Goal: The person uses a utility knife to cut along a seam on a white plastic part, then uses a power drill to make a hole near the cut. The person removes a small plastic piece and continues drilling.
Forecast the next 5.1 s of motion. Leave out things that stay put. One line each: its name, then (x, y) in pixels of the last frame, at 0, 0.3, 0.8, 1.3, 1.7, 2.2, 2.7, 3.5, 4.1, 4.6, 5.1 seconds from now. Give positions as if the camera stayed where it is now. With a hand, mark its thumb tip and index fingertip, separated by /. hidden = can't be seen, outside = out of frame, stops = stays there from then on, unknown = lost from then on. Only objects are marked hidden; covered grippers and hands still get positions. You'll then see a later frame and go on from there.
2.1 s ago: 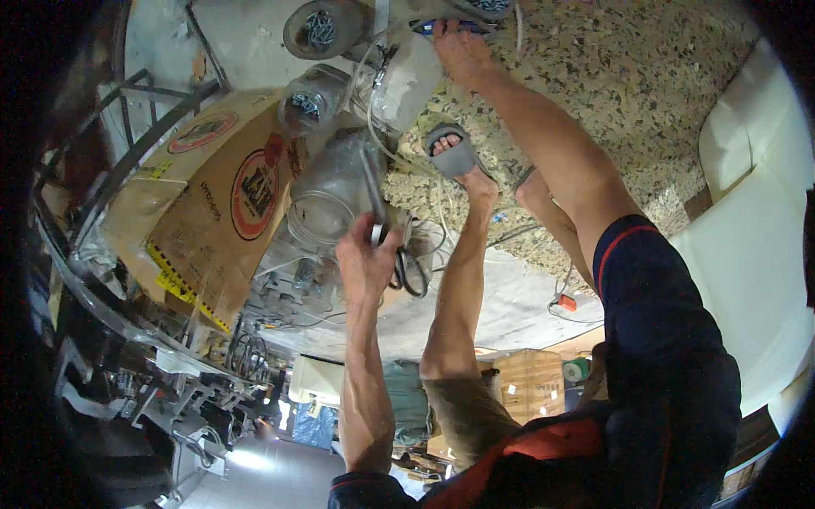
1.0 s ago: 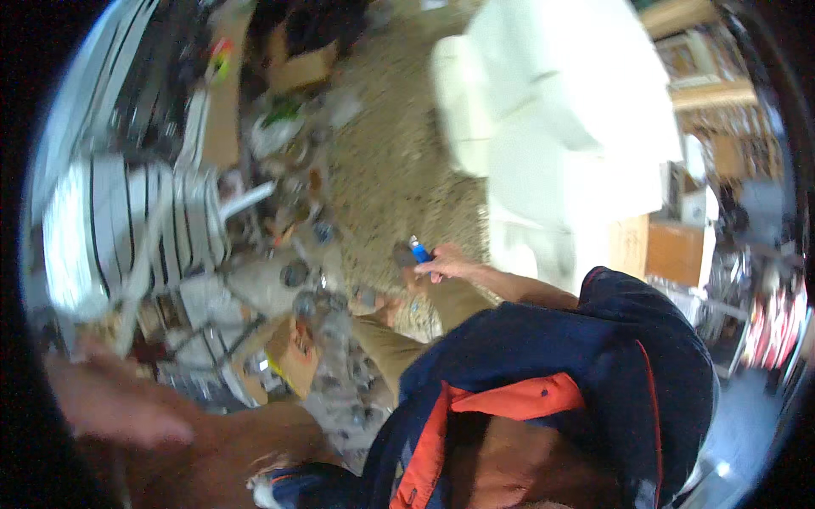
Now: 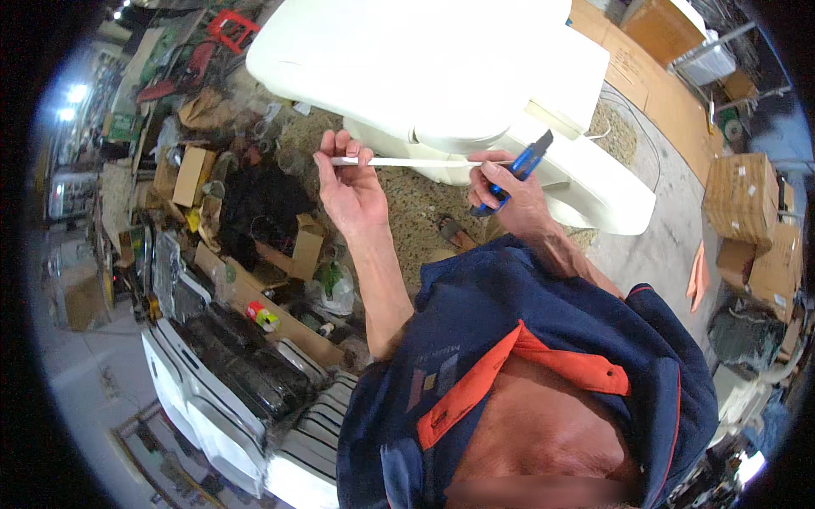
blue utility knife: (517, 171) (552, 164) (551, 128) (540, 118) (541, 123) (543, 123) (540, 125) (544, 118) stops
thin white strip: (418, 163) (452, 149) (452, 112) (460, 106) (471, 112) (476, 112) (472, 112) (461, 102) stops
left hand: (312, 154)/(331, 130) (368, 136)/(386, 131) (397, 84)/(385, 86) (412, 87)/(399, 78) (442, 101)/(412, 82) (454, 106)/(408, 81) (460, 103)/(410, 80) (465, 101)/(413, 77) stops
right hand: (484, 170)/(469, 158) (527, 149)/(519, 145) (527, 121)/(524, 122) (516, 116)/(516, 120) (517, 121)/(517, 125) (520, 118)/(520, 124) (516, 122)/(519, 130) stops

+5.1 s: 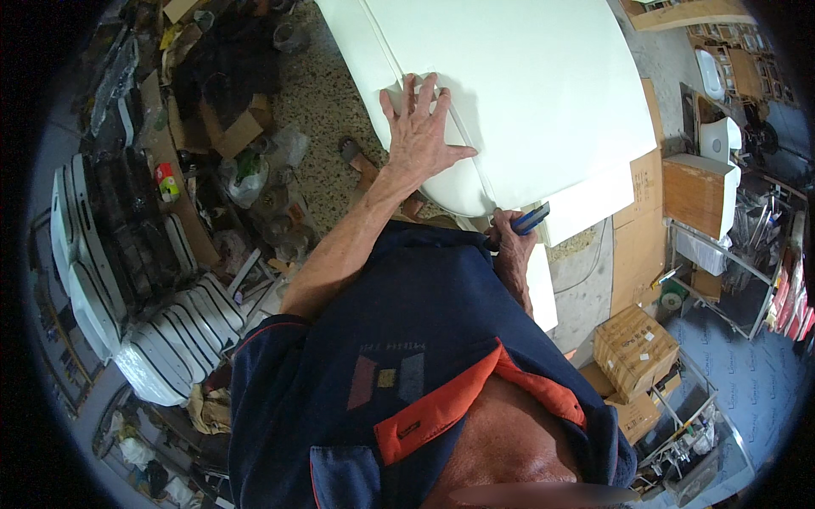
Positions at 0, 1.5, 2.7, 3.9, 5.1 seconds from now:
blue utility knife: (522, 223) (523, 224) (493, 69) (457, 58) (518, 214)
right hand: (497, 211)/(499, 220) (496, 215)/(496, 220) (490, 75)/(480, 58) (453, 60)/(433, 54) (498, 210)/(502, 209)

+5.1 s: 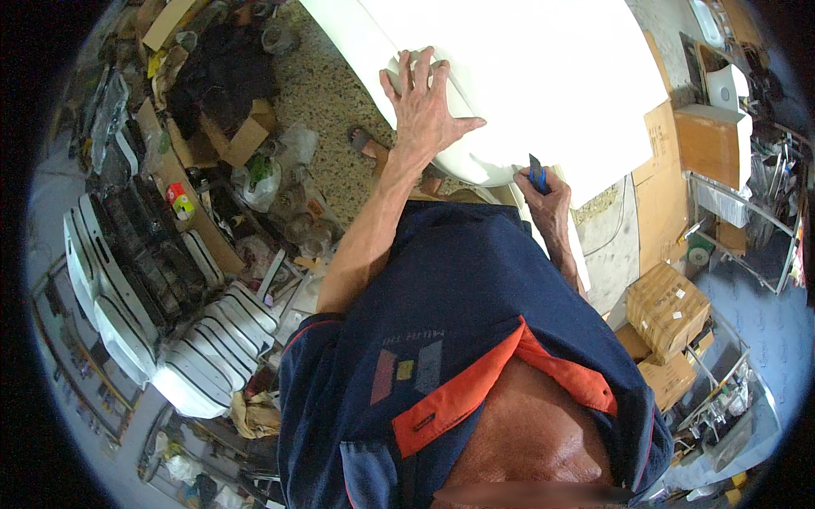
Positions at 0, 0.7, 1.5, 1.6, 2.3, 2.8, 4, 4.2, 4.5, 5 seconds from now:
blue utility knife: (539, 179) (535, 179) (535, 180) (534, 180) (536, 181) (538, 180) (449, 28) stops
right hand: (518, 178)/(522, 176) (518, 179)/(521, 175) (516, 180)/(520, 176) (516, 180)/(520, 175) (516, 181)/(521, 177) (517, 181)/(523, 178) (443, 35)/(431, 29) stops

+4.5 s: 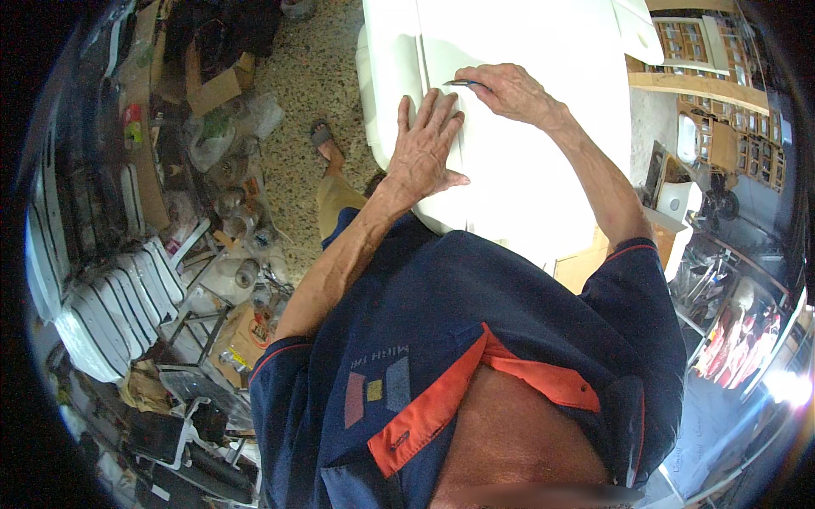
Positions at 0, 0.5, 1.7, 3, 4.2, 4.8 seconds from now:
blue utility knife: (472, 83) (472, 84) (473, 82) (477, 82) (486, 243) (487, 241)
right hand: (475, 88)/(459, 76) (473, 87)/(458, 76) (472, 86)/(459, 77) (475, 83)/(464, 70) (468, 239)/(472, 238) (468, 240)/(475, 238)

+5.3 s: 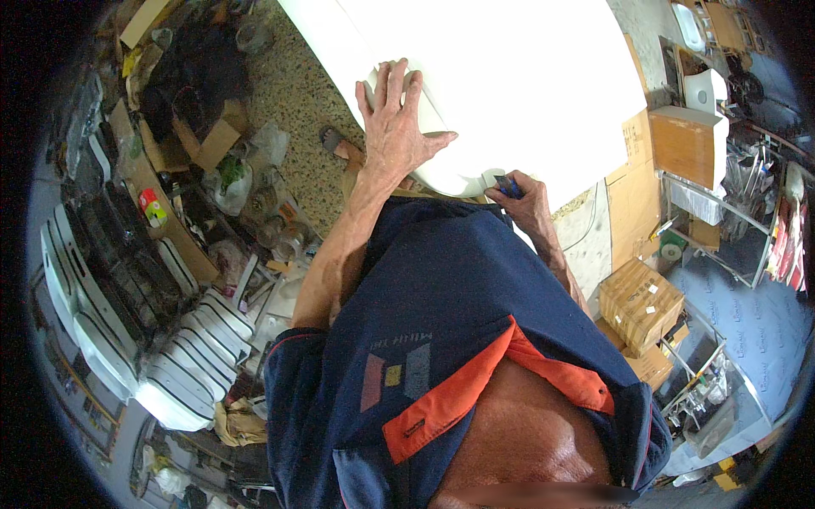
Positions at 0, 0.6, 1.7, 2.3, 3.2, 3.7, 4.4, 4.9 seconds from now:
blue utility knife: (509, 187) (509, 187) (520, 166) (452, 33) (430, 36) (428, 37) stops
left hand: (455, 138)/(420, 75) (458, 139)/(420, 74) (459, 138)/(421, 74) (463, 140)/(422, 76) (464, 143)/(421, 78) (465, 146)/(422, 78) (468, 143)/(423, 78) (471, 144)/(422, 78)
right hand: (489, 194)/(496, 186) (489, 193)/(497, 187) (506, 175)/(508, 161) (440, 41)/(434, 31) (425, 41)/(415, 38) stops

